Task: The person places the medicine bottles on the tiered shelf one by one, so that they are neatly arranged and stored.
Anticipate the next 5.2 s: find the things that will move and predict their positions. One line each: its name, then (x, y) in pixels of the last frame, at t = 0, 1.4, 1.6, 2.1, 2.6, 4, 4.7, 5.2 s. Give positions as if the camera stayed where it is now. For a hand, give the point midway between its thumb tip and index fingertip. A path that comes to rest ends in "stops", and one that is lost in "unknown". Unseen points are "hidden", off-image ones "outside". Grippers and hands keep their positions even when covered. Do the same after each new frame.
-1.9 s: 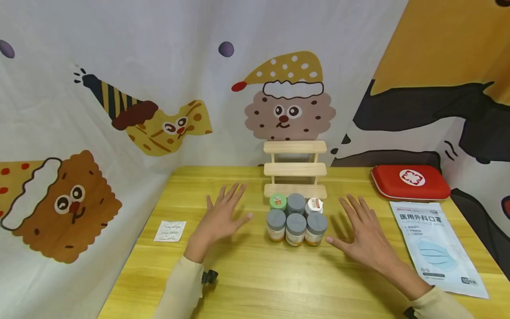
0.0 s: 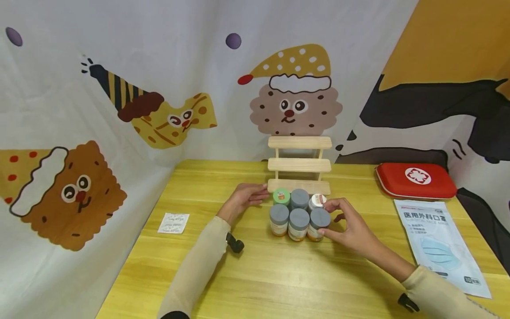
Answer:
gray-capped medicine bottle: (319, 224) (319, 225) (323, 222) (331, 206) (325, 170) (310, 126) (290, 127) (284, 128)
right hand: (323, 219) (324, 221) (327, 219) (337, 198) (332, 160) (314, 114) (295, 115) (288, 115)

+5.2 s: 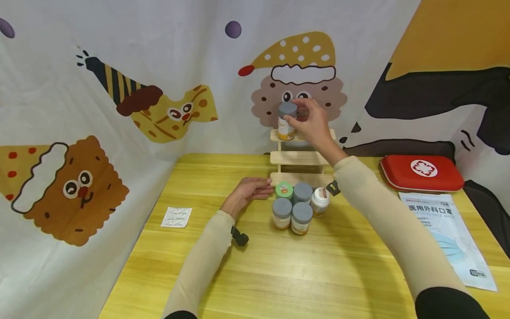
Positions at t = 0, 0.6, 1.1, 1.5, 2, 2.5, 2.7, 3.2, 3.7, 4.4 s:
right hand: (290, 108) (291, 108) (300, 125) (298, 153) (300, 187) (301, 213) (302, 215) stops

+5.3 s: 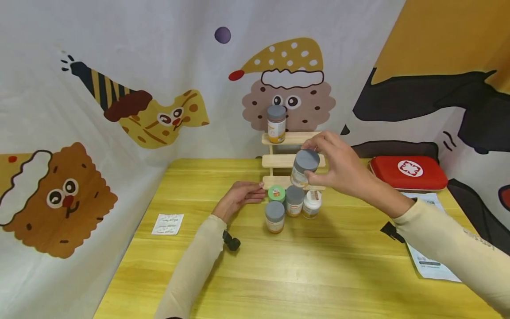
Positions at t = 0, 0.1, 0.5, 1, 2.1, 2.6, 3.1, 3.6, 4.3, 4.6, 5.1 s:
gray-capped medicine bottle: (304, 167) (305, 162) (306, 142) (303, 126) (299, 123) stops
right hand: (308, 161) (308, 155) (310, 135) (307, 120) (302, 111) (302, 111) (301, 114) (292, 140) (283, 191) (281, 204) (276, 214)

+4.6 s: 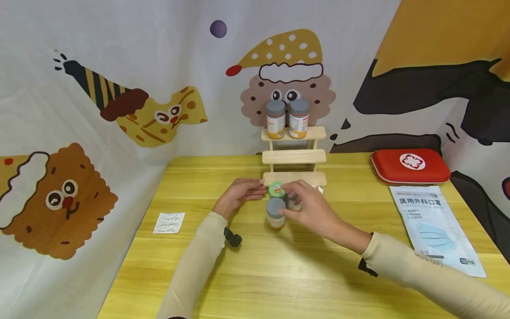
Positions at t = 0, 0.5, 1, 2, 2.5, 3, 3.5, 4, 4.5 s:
gray-capped medicine bottle: (276, 214) (276, 213) (276, 214) (286, 208) (303, 181) (314, 152) (323, 133) (323, 122) (321, 120)
right hand: (281, 201) (277, 211) (276, 213) (289, 205) (308, 176) (319, 147) (328, 130) (328, 118) (326, 112)

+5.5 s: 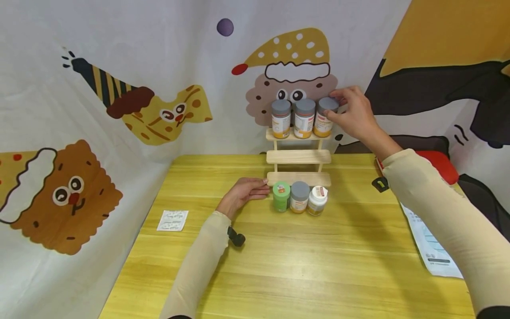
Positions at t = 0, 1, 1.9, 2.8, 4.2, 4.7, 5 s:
green bottle: (281, 196) (281, 196) (281, 196) (281, 196) (279, 187) (279, 163) (280, 151)
right hand: (331, 103) (334, 101) (305, 137) (282, 181) (280, 182) (281, 158) (283, 146)

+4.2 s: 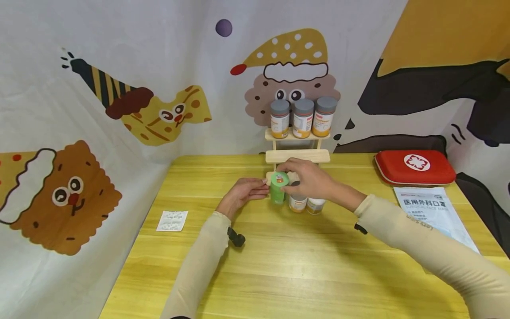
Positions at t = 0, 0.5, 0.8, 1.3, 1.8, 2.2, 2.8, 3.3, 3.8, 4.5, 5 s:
green bottle: (278, 187) (278, 163) (279, 151) (280, 144) stops
right hand: (280, 181) (280, 157) (282, 145) (283, 138) (282, 134) (283, 133) (285, 134) (294, 152) (298, 181) (301, 191) (300, 189)

